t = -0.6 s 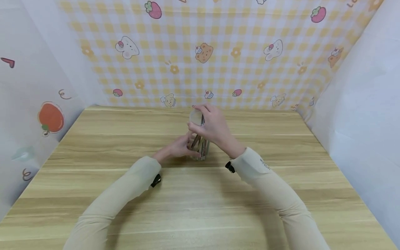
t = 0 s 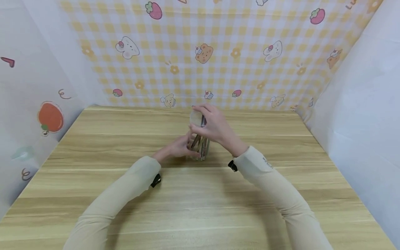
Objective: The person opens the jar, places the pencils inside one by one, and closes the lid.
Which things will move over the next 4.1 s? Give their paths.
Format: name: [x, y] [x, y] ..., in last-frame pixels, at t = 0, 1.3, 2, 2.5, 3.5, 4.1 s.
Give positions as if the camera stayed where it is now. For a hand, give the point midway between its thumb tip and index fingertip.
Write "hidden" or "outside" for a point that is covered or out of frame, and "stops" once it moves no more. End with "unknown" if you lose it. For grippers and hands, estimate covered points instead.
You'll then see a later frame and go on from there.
right hand: [188, 116] [190, 115] [196, 117] [194, 116] [205, 115] [201, 119]

